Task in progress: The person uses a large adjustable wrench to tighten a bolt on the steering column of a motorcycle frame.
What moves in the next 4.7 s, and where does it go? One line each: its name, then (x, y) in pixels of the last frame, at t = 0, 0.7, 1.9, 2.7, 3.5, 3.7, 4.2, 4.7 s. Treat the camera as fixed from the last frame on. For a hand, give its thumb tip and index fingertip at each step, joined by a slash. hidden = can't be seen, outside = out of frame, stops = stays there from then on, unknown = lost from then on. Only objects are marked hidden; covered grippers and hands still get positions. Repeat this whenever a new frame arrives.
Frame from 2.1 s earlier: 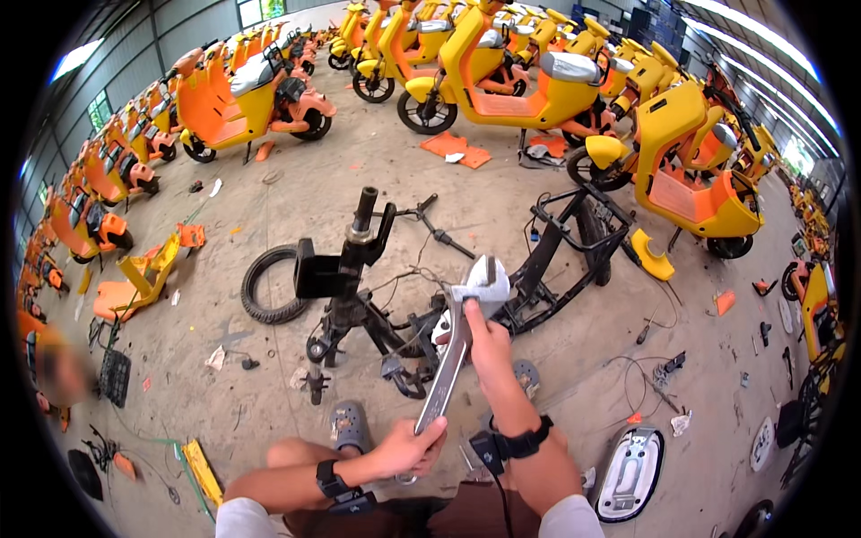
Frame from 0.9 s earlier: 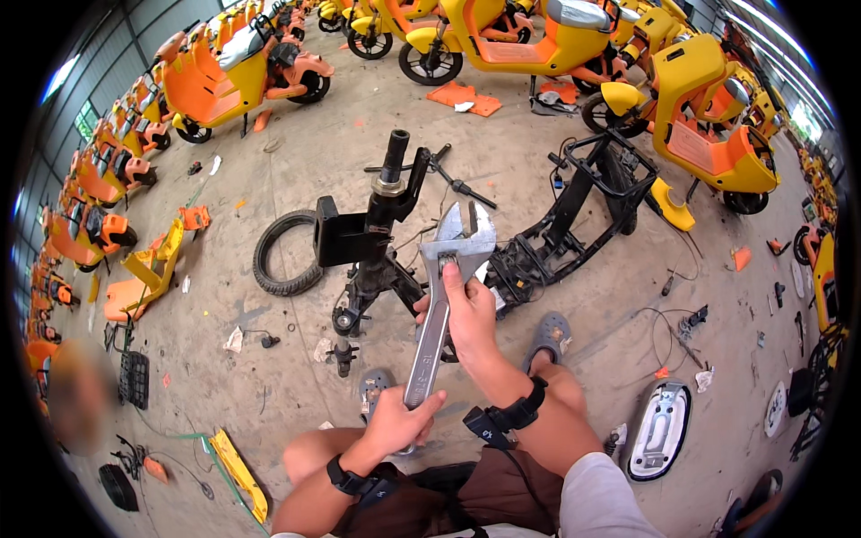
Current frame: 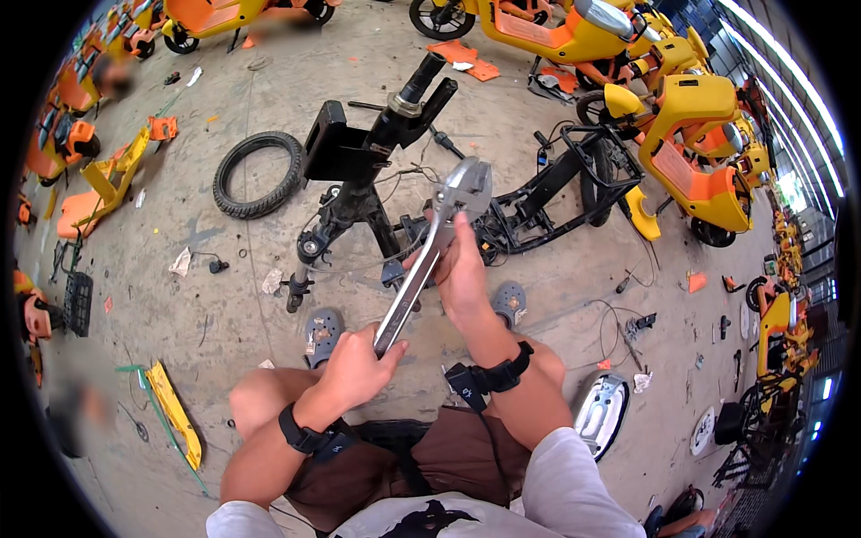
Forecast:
left hand: (406, 344)/(386, 351) (409, 352)/(389, 364) (412, 348)/(395, 362) (419, 360)/(400, 375) (422, 369)/(407, 387) (421, 367)/(404, 386) (417, 366)/(400, 381) (415, 364)/(396, 387)
right hand: (466, 214)/(420, 220) (475, 211)/(432, 227) (467, 206)/(433, 237) (477, 217)/(446, 237) (442, 225)/(425, 246) (439, 226)/(422, 246) (436, 226)/(420, 240) (446, 212)/(423, 245)

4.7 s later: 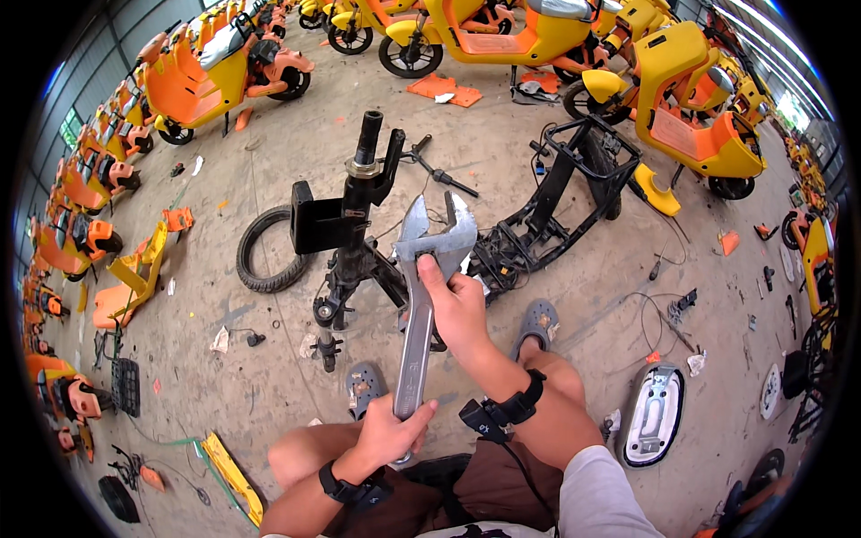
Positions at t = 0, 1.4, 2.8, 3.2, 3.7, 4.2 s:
large silver adjustable wrench: (420, 316) (421, 316) (394, 304) (400, 299) (447, 278) (463, 273)
left hand: (434, 404)/(419, 429) (433, 405)/(417, 422) (424, 388)/(414, 404) (429, 380)/(420, 399) (445, 370)/(424, 360) (463, 375)/(448, 375)
right hand: (425, 259)/(415, 292) (428, 255)/(423, 290) (384, 287)/(372, 292) (380, 299)/(376, 288) (416, 274)/(433, 287) (431, 280)/(447, 294)

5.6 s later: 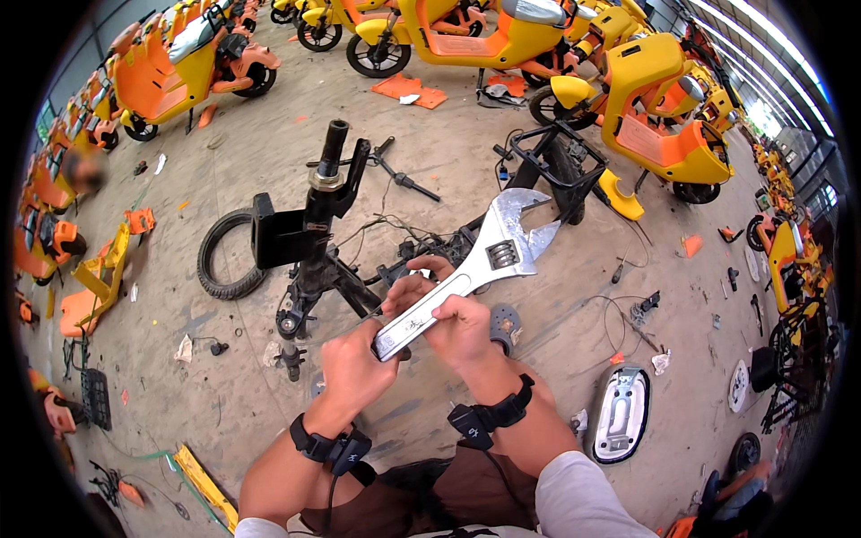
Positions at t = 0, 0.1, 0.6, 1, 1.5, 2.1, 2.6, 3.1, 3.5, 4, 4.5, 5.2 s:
large silver adjustable wrench: (457, 284) (453, 284) (416, 269) (349, 222) (241, 222) (280, 233) (360, 242) (407, 259) (409, 264) (403, 272) (408, 295) (422, 290)
left hand: (398, 347)/(384, 334) (396, 348)/(383, 334) (378, 348)/(364, 332) (354, 318)/(336, 321) (315, 308)/(309, 326) (331, 316)/(324, 333) (371, 339)/(356, 351) (390, 357)/(374, 363) (401, 364)/(386, 367) (398, 369)/(386, 370) (403, 367)/(393, 369) (404, 399)/(389, 382)
right hand: (443, 313)/(412, 262) (438, 312)/(408, 264) (373, 331)/(373, 288) (362, 345)/(360, 312) (340, 344)/(333, 348) (342, 341)/(329, 345) (406, 284)/(380, 274) (436, 252)/(375, 250) (433, 260)/(379, 266) (426, 258)/(387, 270) (430, 254)/(404, 275) (439, 248)/(419, 270)

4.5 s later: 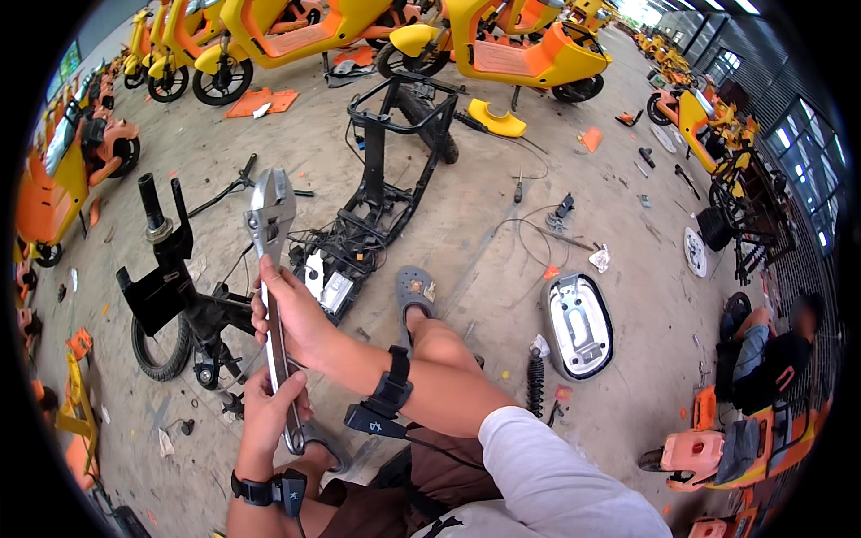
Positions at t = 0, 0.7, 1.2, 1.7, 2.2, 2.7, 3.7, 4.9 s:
large silver adjustable wrench: (270, 303) (281, 292) (301, 302) (301, 305) (291, 320) (268, 331) (246, 358) (233, 360)
left hand: (300, 374)/(296, 378) (318, 403)/(302, 392) (319, 413)/(305, 383) (253, 368)/(267, 358) (265, 356)/(266, 356) (293, 385)/(295, 378) (296, 400)/(302, 397) (291, 410)/(297, 407)
right hand: (268, 256)/(258, 285) (272, 246)/(271, 274) (307, 235)/(299, 255) (302, 236)/(295, 258) (279, 271)/(280, 290) (253, 296)/(254, 317) (225, 329)/(220, 338) (221, 340)/(214, 354)

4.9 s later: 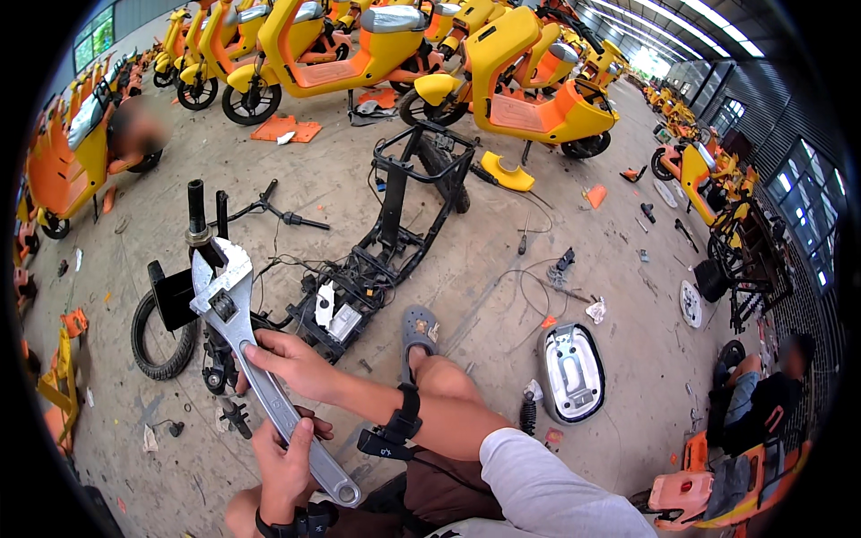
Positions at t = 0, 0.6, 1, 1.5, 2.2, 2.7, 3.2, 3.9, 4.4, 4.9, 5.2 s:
large silver adjustable wrench: (256, 366) (256, 369) (263, 374) (253, 373) (238, 366) (190, 360) (145, 351) (129, 353) (256, 396) (279, 373) (270, 375)
left hand: (306, 419)/(310, 418) (305, 421)/(307, 418) (306, 421)/(312, 414) (292, 416)/(298, 409) (275, 412)/(283, 407) (205, 411)/(222, 409) (136, 401)/(161, 411) (113, 387)/(141, 410) (287, 443)/(298, 446) (317, 436)/(322, 438) (313, 439)/(319, 440)

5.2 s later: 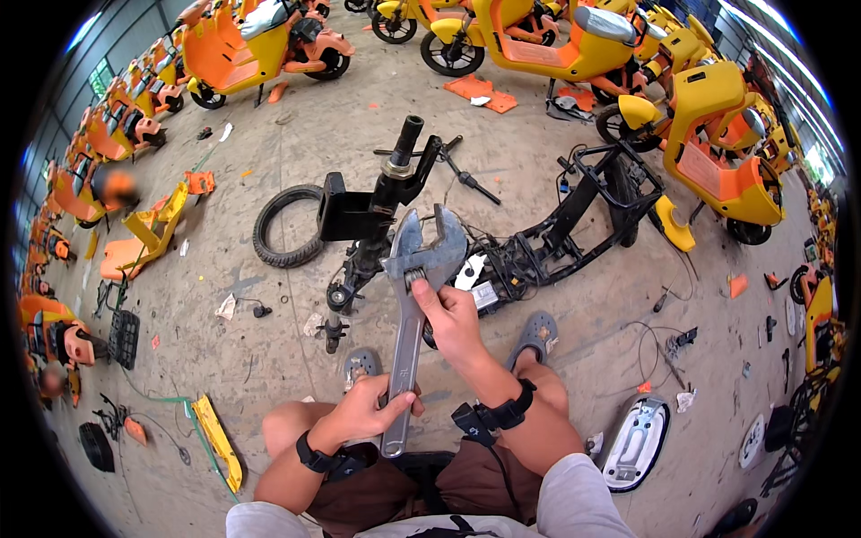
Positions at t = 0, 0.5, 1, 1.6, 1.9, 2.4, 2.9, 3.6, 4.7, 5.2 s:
large silver adjustable wrench: (410, 323) (413, 320) (412, 320) (404, 327) (404, 327) (405, 321) (355, 287) (294, 265) stops
left hand: (414, 395)/(416, 397) (413, 394)/(414, 394) (405, 383)/(402, 388) (411, 390)/(412, 394) (408, 388)/(408, 390) (408, 387)/(411, 378) (351, 330)/(367, 318) (242, 283)/(284, 263) (213, 351)/(233, 301) (199, 342)/(220, 292)
right hand: (419, 280)/(411, 308) (419, 282)/(415, 311) (418, 282)/(414, 310) (404, 293)/(408, 316) (405, 291)/(413, 318) (419, 270)/(403, 296) (395, 207)/(373, 246) (366, 192)/(331, 225) (373, 176)/(340, 201) (374, 172)/(340, 195)

